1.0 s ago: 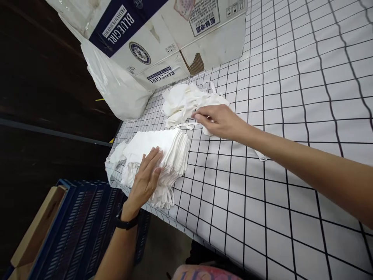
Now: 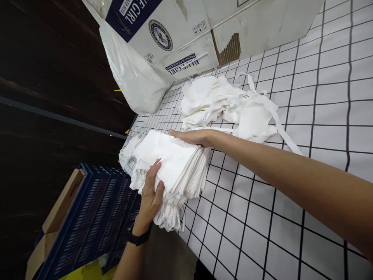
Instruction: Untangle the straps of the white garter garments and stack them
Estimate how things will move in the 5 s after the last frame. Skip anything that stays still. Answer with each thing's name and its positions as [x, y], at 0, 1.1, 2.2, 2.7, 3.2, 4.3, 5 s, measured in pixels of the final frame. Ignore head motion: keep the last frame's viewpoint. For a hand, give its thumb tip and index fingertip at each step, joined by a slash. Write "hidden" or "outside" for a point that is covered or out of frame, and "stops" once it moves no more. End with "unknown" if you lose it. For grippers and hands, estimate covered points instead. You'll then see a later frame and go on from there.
white garter garment with straps: [255, 120] [255, 120] [255, 120] [255, 120] [255, 120] [255, 120] [245, 118]
left hand: [161, 181]/[160, 164] [154, 161]/[153, 145] [154, 167]/[152, 151] [153, 166]/[151, 150] [155, 165]/[152, 150] [178, 197]/[165, 164] [250, 182]/[252, 163]

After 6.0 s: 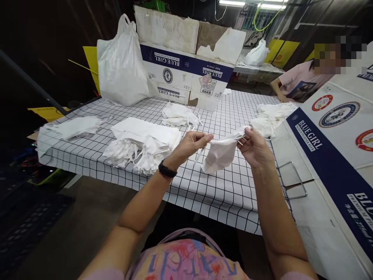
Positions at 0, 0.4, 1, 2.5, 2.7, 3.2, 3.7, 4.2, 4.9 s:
white garter garment with straps: [221, 152] [224, 143] [225, 172] [234, 160] [233, 158] [235, 156] [227, 154] [233, 142] [226, 162]
left hand: [215, 137]/[208, 147] [213, 134]/[211, 136] [206, 189]/[204, 193] [220, 166]/[220, 174] [211, 150]/[225, 153] [218, 154]/[219, 157] [224, 135]/[222, 139] [231, 119]/[230, 126] [227, 182]/[228, 188]
right hand: [244, 127]/[246, 132] [251, 130]/[252, 136] [243, 181]/[245, 189] [251, 146]/[242, 148] [250, 145]/[240, 148] [257, 141]/[245, 142] [247, 143]/[243, 141] [254, 136]/[257, 132] [242, 167]/[242, 164]

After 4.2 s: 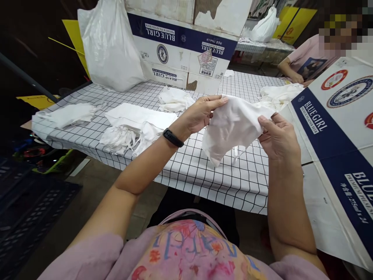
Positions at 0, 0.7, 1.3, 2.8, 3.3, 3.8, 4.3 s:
white garter garment with straps: [233, 126] [224, 146] [219, 161] [220, 160] [221, 161] [222, 169] [216, 173]
left hand: [232, 98]/[230, 106] [226, 165]/[226, 171] [220, 191]/[219, 194] [226, 173]/[221, 181] [225, 176]/[215, 182] [220, 188]/[209, 186] [218, 169]/[220, 158]
right hand: [256, 117]/[260, 113] [242, 151]/[242, 148] [240, 166]/[240, 161] [225, 179]/[223, 179] [223, 182]/[223, 185] [200, 165]/[193, 170] [212, 146]/[207, 159]

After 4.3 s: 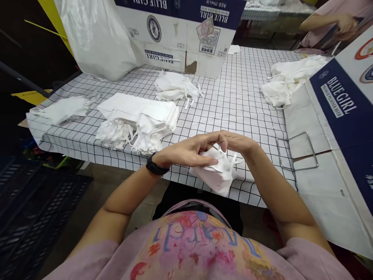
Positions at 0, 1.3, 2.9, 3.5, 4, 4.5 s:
white garter garment with straps: [219, 170] [232, 102] outside outside [255, 58] [211, 159]
left hand: [221, 166]/[223, 153] [185, 40]/[174, 35] unknown
right hand: [214, 139]/[209, 152] [291, 99]/[291, 112] unknown

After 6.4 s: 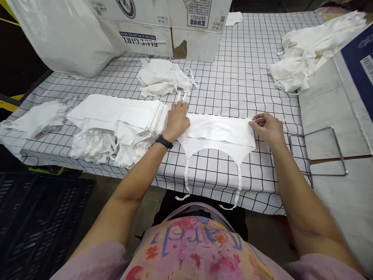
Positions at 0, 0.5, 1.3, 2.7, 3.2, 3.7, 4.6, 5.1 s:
left hand: [185, 117]/[190, 110] [245, 148]/[253, 142] [248, 159]/[258, 141] [260, 206]/[253, 210] [227, 156]/[232, 154] [224, 137]/[225, 140] [229, 136]/[227, 141] [230, 135]/[225, 143]
right hand: [250, 123]/[253, 120] [258, 170]/[254, 175] [247, 219]/[240, 225] [256, 207]/[252, 200] [252, 179]/[252, 178] [239, 146]/[238, 149] [235, 137]/[235, 142] [233, 138]/[233, 142]

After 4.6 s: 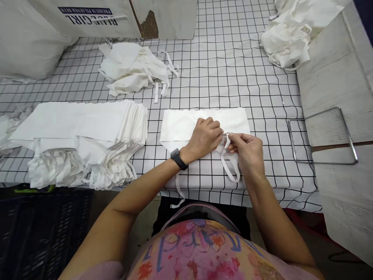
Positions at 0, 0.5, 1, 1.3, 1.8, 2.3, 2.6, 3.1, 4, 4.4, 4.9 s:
white garter garment with straps: [205, 127] [205, 127] [206, 128] [206, 129] [209, 131] [206, 138] [204, 143] [201, 154] [197, 161] [198, 156] [205, 139]
left hand: [221, 133]/[219, 138] [222, 132]/[217, 141] [223, 133]/[218, 142] [223, 132]/[219, 141] [221, 143]/[224, 142] [178, 174]/[182, 173] [169, 179]/[183, 178] [173, 182]/[182, 176] [191, 221]/[189, 215] [194, 210]/[189, 209] [183, 151]/[187, 147]
right hand: [228, 135]/[228, 140] [226, 135]/[226, 140] [223, 138]/[231, 145] [227, 138]/[230, 144] [244, 175]/[246, 170] [187, 206]/[186, 195] [174, 209]/[181, 213] [191, 255]/[192, 251] [192, 210]/[196, 208] [185, 202]/[186, 197] [195, 169]/[197, 166]

